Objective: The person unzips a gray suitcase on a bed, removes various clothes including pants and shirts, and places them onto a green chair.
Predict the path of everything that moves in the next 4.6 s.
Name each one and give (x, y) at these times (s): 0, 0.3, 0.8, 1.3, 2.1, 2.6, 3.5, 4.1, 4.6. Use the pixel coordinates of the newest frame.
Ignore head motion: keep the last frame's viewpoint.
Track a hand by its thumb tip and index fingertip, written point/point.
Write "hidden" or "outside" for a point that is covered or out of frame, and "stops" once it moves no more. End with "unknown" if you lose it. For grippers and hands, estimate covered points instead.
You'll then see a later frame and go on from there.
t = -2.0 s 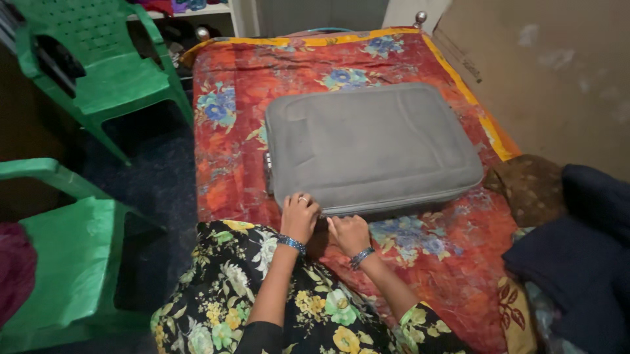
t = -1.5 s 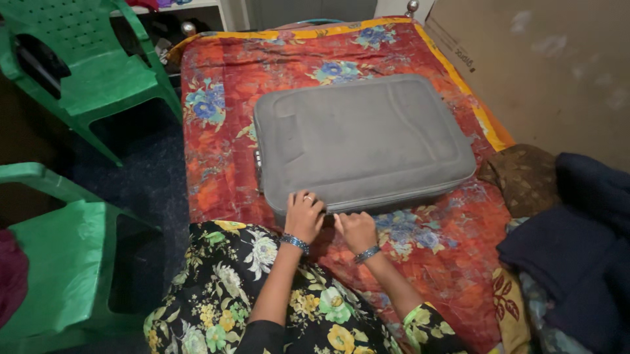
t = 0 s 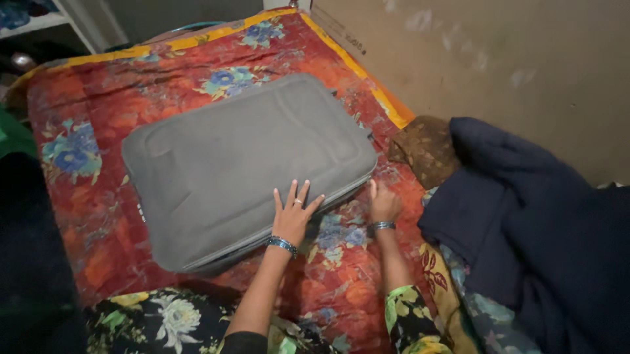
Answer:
gray suitcase: (250, 175) (252, 173) (254, 173) (259, 172) (261, 168) (261, 166) (269, 161) (275, 162) (269, 166)
left hand: (308, 216)/(322, 194) (318, 206)/(331, 182) (329, 197)/(332, 175) (330, 195)/(331, 174) (317, 169)/(293, 150) (271, 137)/(257, 113) (270, 135)/(256, 112) (269, 134)/(255, 113) (266, 144)/(255, 125)
right hand: (372, 181)/(380, 192) (383, 161)/(388, 163) (372, 133)/(378, 135) (350, 105)/(354, 106) (333, 78)/(330, 80) (325, 73)/(324, 73) (285, 69)/(289, 57) (277, 69)/(285, 72) (272, 105)/(275, 83)

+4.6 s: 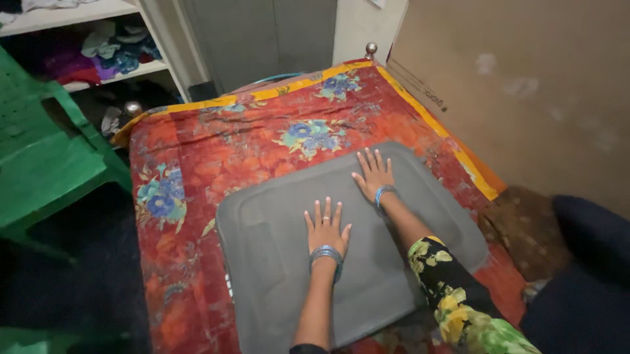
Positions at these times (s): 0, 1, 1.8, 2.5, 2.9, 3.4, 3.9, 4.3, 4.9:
gray suitcase: (346, 246) (352, 260) (356, 273) (358, 272) (352, 255) (346, 245) stops
left hand: (350, 226)/(339, 202) (357, 304)/(342, 269) (350, 349)/(359, 319) (301, 270)/(314, 240) (282, 241)/(282, 204) (301, 257)/(286, 237) (298, 265)/(287, 246) (297, 269)/(286, 250) (295, 272)/(284, 254)
right hand: (354, 176)/(360, 153) (353, 294)/(347, 257) (365, 340)/(361, 307) (392, 208)/(397, 205) (348, 179)/(342, 149) (296, 216)/(296, 189) (298, 220)/(299, 193) (300, 222)/(301, 195) (299, 223)/(301, 198)

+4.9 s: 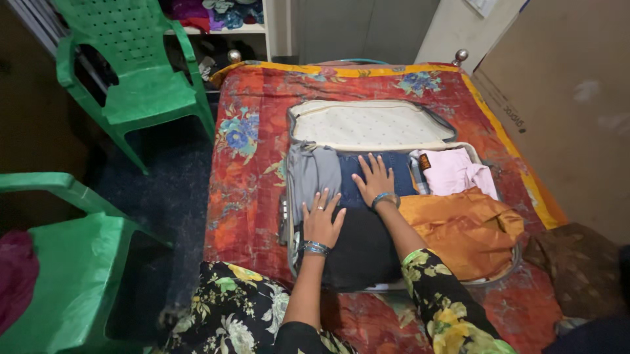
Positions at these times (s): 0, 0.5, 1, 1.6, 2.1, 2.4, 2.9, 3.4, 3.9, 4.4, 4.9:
left hand: (344, 211)/(338, 193) (343, 211)/(337, 194) (343, 211)/(338, 194) (344, 210)/(339, 193) (344, 209)/(338, 192) (343, 208)/(337, 191) (343, 208)/(337, 192) (343, 216)/(333, 195) (332, 241)/(297, 221) (334, 249)/(308, 231) (306, 239)/(309, 227)
right hand: (354, 177)/(361, 157) (354, 177)/(361, 157) (355, 176)/(362, 156) (356, 175)/(364, 155) (355, 175)/(363, 155) (355, 174)/(363, 154) (355, 174)/(363, 154) (352, 189)/(363, 165) (352, 250)/(366, 208) (335, 305)/(345, 244) (344, 277)/(350, 240)

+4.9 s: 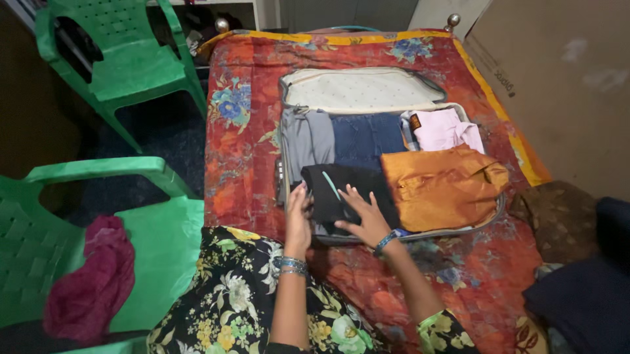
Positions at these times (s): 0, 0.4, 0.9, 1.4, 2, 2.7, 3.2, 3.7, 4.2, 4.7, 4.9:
folded black garment: (345, 199) (345, 199) (355, 187) (361, 179) (343, 186) (288, 195) (187, 248) (142, 277) (141, 282) (149, 281) (149, 281)
left hand: (301, 191)/(304, 183) (294, 196)/(304, 182) (302, 210)/(304, 200) (340, 204)/(307, 193) (332, 203)/(320, 193) (273, 219)/(286, 208) (176, 267)/(189, 247) (127, 286)/(137, 272) (153, 285)/(155, 280) (175, 258)/(176, 248) (174, 258)/(174, 248)
right hand: (338, 226)/(342, 192) (345, 217)/(347, 203) (373, 193)/(373, 187) (392, 181)/(391, 172) (344, 190)/(359, 176) (285, 234)/(276, 211) (195, 268)/(188, 246) (153, 286)/(141, 267) (166, 293)/(156, 281) (180, 267)/(173, 255) (181, 267)/(172, 256)

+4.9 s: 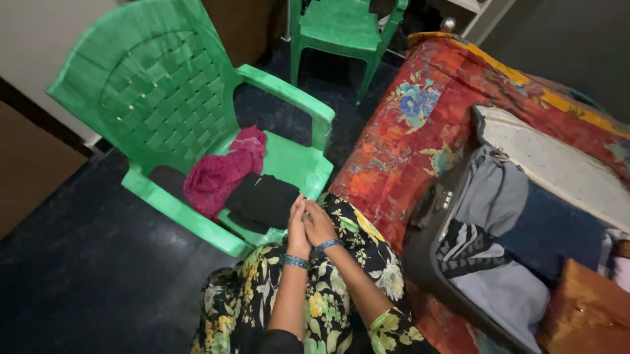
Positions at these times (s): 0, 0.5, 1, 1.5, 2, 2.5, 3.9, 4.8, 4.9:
folded orange shirt: (591, 315) (591, 315) (591, 315) (589, 335) (597, 332) (555, 298) (320, 189) (294, 155) (295, 155)
left hand: (302, 204)/(304, 195) (364, 203)/(363, 192) (501, 266)/(501, 247) (497, 300)/(507, 269) (495, 282)/(499, 269) (471, 254)/(499, 272) (296, 189)/(296, 180) (296, 169)/(280, 165) (305, 174)/(296, 171)
right hand: (305, 216)/(303, 202) (364, 214)/(365, 201) (495, 268)/(513, 257) (525, 314)/(578, 300) (554, 312)/(578, 299) (526, 308)/(550, 278) (377, 222)/(358, 214) (338, 176)/(325, 166) (339, 177)/(325, 167)

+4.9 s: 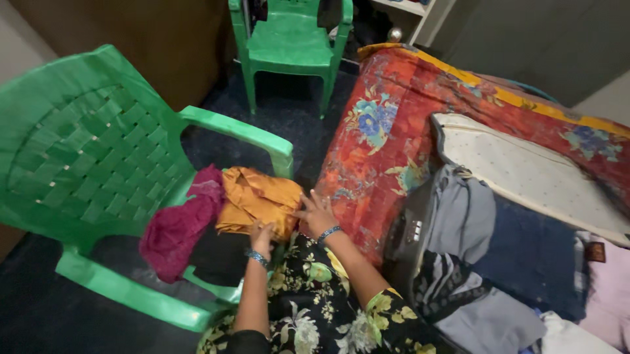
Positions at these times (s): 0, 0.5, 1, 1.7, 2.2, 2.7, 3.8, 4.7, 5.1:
folded dark blue jeans: (532, 261) (532, 261) (532, 261) (532, 261) (540, 262) (563, 260) (474, 278) (357, 288) (387, 310)
left hand: (274, 220)/(265, 216) (369, 226)/(365, 213) (467, 282)/(462, 260) (466, 298)/(470, 267) (465, 298)/(472, 268) (458, 295)/(467, 264) (440, 296)/(431, 272) (287, 292)/(320, 280) (357, 336)/(350, 295)
right hand: (309, 221)/(292, 212) (372, 237)/(369, 215) (477, 277)/(498, 252) (477, 280)/(497, 246) (533, 280)/(536, 262) (602, 322)/(609, 306) (474, 336)/(522, 331) (419, 317)/(417, 274) (443, 323)/(445, 291)

